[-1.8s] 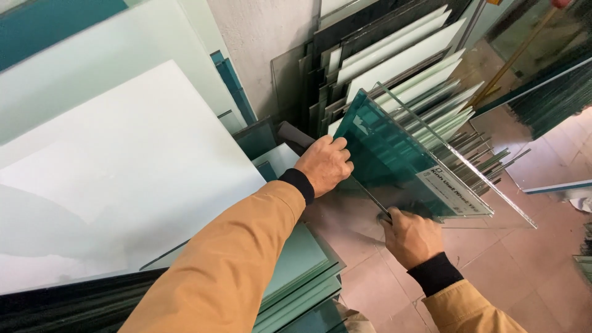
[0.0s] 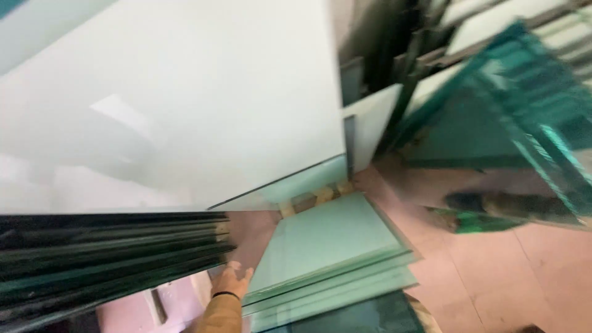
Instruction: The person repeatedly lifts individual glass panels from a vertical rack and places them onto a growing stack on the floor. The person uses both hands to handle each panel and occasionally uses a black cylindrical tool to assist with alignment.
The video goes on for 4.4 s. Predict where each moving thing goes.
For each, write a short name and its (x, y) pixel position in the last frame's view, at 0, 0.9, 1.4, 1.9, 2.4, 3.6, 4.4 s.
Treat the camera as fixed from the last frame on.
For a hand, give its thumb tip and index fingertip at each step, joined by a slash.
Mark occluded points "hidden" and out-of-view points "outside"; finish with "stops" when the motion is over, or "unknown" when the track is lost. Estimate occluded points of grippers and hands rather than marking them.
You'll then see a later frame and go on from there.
frosted green glass panel: (319, 240) (319, 240) (310, 238) (308, 234) (299, 226) (294, 219) (275, 188)
frosted green glass panel: hidden hidden hidden (311, 265) (311, 265) (311, 265) (307, 243)
left hand: (250, 269)/(239, 268) (255, 271)/(243, 290) (251, 267)/(242, 291) (247, 267)/(242, 286) (245, 256)/(250, 261) (247, 255)/(249, 256) (247, 287)/(236, 299)

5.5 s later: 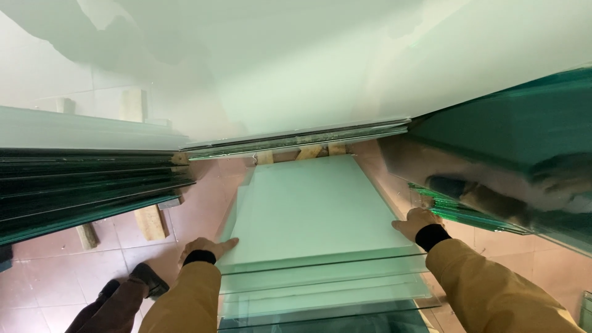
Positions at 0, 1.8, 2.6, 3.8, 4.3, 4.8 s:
frosted green glass panel: (313, 208) (300, 177) (300, 177) (300, 177) (300, 177) hidden
wide translucent glass panel: hidden (313, 234) (309, 227) (306, 211) (309, 191) (301, 161)
left hand: (239, 240)/(205, 250) (141, 202)/(172, 205) (222, 261)/(200, 263) (239, 245)/(232, 241) (216, 219)/(224, 214) (296, 325)/(282, 280)
right hand: (392, 222)/(410, 225) (443, 172)/(416, 173) (400, 244)/(423, 229) (403, 207)/(407, 213) (418, 187)/(408, 195) (406, 253)/(424, 255)

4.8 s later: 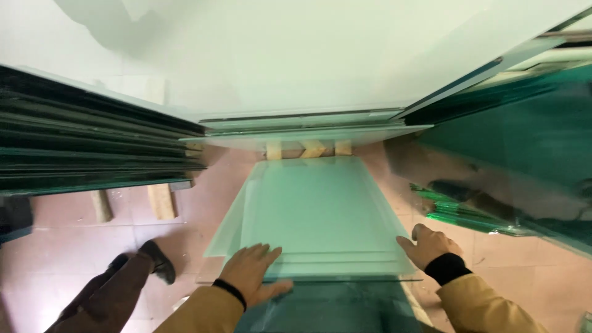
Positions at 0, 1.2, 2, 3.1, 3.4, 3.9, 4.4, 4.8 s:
clear dark-edged glass panel: (310, 227) (308, 206) (311, 177) (307, 140) (307, 140) (307, 140) hidden hidden
clear glass panel: hidden hidden (321, 222) (305, 224) (306, 226) (303, 225) (303, 136) (303, 136)
left hand: (289, 288)/(280, 251) (229, 245)/(251, 224) (246, 224)/(235, 191) (220, 256)/(215, 269) (219, 252)/(210, 269) (210, 235)/(213, 242) (238, 234)/(232, 233) (301, 253)/(298, 251)
right hand: (398, 238)/(415, 242) (384, 213)/(394, 215) (414, 185)/(408, 194) (386, 245)/(402, 257) (387, 239)/(407, 252) (384, 229)/(396, 241) (408, 220)/(416, 226) (389, 232)/(407, 247)

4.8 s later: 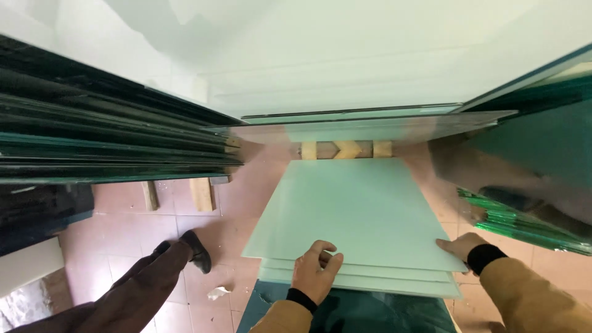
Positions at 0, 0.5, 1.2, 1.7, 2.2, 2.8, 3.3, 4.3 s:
thin frosted green glass panel: (350, 211) (357, 198) (356, 185) (358, 137) stops
pale white glass panels: (356, 277) (356, 277) (356, 277) (356, 277) (355, 220) (357, 214) (358, 212) (361, 210)
left hand: (339, 255)/(335, 254) (283, 217)/(286, 231) (280, 214)/(276, 212) (275, 199)/(267, 193) (270, 237)/(259, 243) (290, 231)/(271, 234) (293, 224)/(272, 224) (294, 223)/(271, 226)
right hand: (435, 241)/(455, 259) (441, 212)/(455, 219) (436, 209)/(441, 218) (449, 200)/(445, 203) (417, 238)/(437, 246) (413, 234)/(436, 243) (416, 229)/(441, 241) (417, 223)/(443, 234)

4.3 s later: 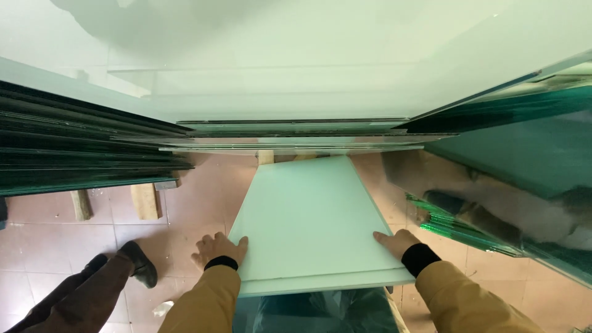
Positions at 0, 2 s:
pale white glass panels: (313, 222) (299, 183)
dark tinted glass panel: (314, 312) (300, 275)
left hand: (244, 235)/(220, 239) outside/(192, 320)
right hand: (368, 231)/(392, 240) (392, 248)/(386, 260)

